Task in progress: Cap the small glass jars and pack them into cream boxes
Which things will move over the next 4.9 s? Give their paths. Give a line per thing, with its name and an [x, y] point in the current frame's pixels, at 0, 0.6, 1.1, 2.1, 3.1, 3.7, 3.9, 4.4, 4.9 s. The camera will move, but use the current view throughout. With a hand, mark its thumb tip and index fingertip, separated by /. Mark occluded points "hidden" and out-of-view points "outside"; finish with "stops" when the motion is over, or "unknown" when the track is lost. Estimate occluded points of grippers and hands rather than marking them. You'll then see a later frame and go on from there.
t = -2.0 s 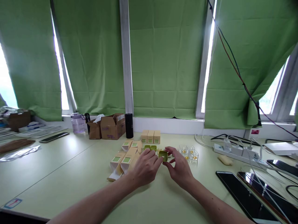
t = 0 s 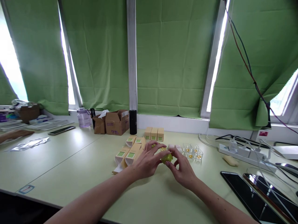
green square lid: [167, 157] [158, 147] [158, 148] [161, 151] [164, 154] [165, 156] stops
left hand: [160, 159]/[170, 153] [158, 153]/[157, 142] [159, 154]/[157, 143] [159, 157]/[160, 146] [162, 161]/[164, 150] [163, 163]/[166, 151] [164, 163]/[167, 152] stops
right hand: [166, 161]/[166, 153] [172, 160]/[166, 157] [168, 158]/[165, 157] [170, 152]/[168, 153] [168, 155]/[170, 153] [170, 157]/[167, 156] [170, 157]/[167, 158] [171, 157]/[168, 161] [170, 157]/[168, 162]

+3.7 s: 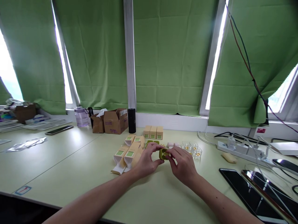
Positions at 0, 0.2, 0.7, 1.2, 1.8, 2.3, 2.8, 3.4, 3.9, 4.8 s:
left hand: [162, 161]/[165, 149] [163, 161]/[166, 150] [164, 162]/[167, 150] [164, 163]/[167, 151] [163, 159]/[164, 148] [159, 151]/[161, 150] [162, 152]/[160, 155] [162, 152]/[160, 155] [161, 151]/[160, 155] [161, 157]/[163, 145]
right hand: [169, 155]/[166, 154] [168, 155]/[166, 156] [170, 155]/[167, 159] [169, 155]/[167, 160] [169, 159]/[164, 146] [170, 157]/[167, 147] [170, 159]/[165, 150] [170, 158]/[166, 150] [170, 158]/[166, 149] [172, 158]/[165, 146]

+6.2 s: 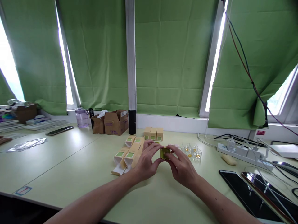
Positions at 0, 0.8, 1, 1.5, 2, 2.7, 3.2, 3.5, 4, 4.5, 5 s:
green square lid: [164, 153] [164, 153] [165, 152] [166, 150] [165, 157] [161, 147] [162, 149] [162, 149] [161, 147] [160, 148] [161, 150]
gold loop clip: [165, 154] [165, 154] [165, 153] [164, 154] [164, 158] [156, 148] stops
small white cylinder: hidden hidden hidden hidden hidden [177, 151] [177, 151] [176, 149] [175, 145] [172, 150] [172, 152]
left hand: [162, 158]/[165, 149] [163, 158]/[164, 148] [163, 157]/[164, 147] [160, 159]/[166, 146] [163, 161]/[169, 151] [164, 153]/[161, 144] stops
right hand: [169, 158]/[163, 155] [169, 158]/[162, 154] [169, 158]/[162, 154] [172, 148]/[166, 152] [170, 149]/[166, 157] [180, 148]/[178, 148] [183, 152]/[177, 149] [182, 149]/[179, 148] [179, 144]/[176, 146] [172, 151]/[172, 147] [170, 149]/[170, 149]

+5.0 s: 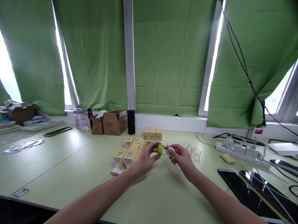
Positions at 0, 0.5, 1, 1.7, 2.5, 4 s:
small white cylinder: [171, 151] [167, 151] [167, 153] [167, 153] [166, 152] [164, 157]
left hand: [161, 156]/[161, 144] [159, 157]/[160, 145] [159, 158]/[162, 147] [161, 160]/[163, 149] [163, 159]/[163, 143] [165, 156]/[168, 151]
right hand: [168, 149]/[169, 149] [167, 153]/[166, 147] [165, 154]/[163, 151] [165, 152]/[163, 152] [165, 152]/[166, 151] [165, 160]/[160, 152]

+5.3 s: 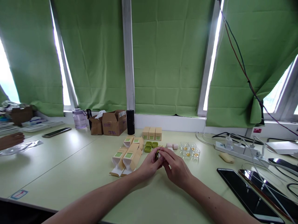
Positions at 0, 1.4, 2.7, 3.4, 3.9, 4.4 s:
green square lid: [158, 155] [160, 152] hidden [157, 147] [156, 145] [154, 144]
small white cylinder: [161, 156] [163, 150] hidden [159, 149] [158, 147] [157, 145]
small clear glass jar: [188, 154] [188, 154] hidden hidden [165, 162] [170, 150]
left hand: [166, 156]/[167, 150] [156, 156]/[164, 147] unknown
right hand: [165, 160]/[157, 151] [165, 152]/[165, 149] [173, 153]/[173, 155] [173, 165]/[170, 167] [170, 166]/[164, 153] [175, 144]/[166, 146]

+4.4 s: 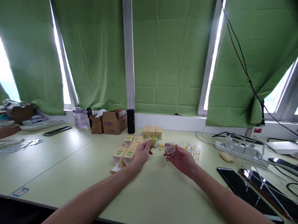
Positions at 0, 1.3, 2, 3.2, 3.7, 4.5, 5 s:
green square lid: [154, 142] [156, 144] [159, 147] [163, 150] [163, 149] [164, 148] [167, 147]
small white cylinder: [157, 144] [158, 147] [162, 151] [165, 154] hidden hidden hidden
small clear glass jar: [170, 149] [163, 155] [163, 156] [164, 154] [164, 153] [167, 148] [169, 149]
left hand: [152, 140]/[154, 148] [154, 141]/[155, 149] [158, 144]/[158, 152] [161, 151]/[160, 146] [162, 154]/[162, 147] [160, 149]/[161, 145] [159, 149]/[161, 146]
right hand: [175, 143]/[166, 145] [165, 156]/[165, 147] [167, 153]/[165, 148] [167, 152]/[166, 145] [167, 151]/[166, 146] [172, 148]/[167, 145] [174, 147]/[170, 144]

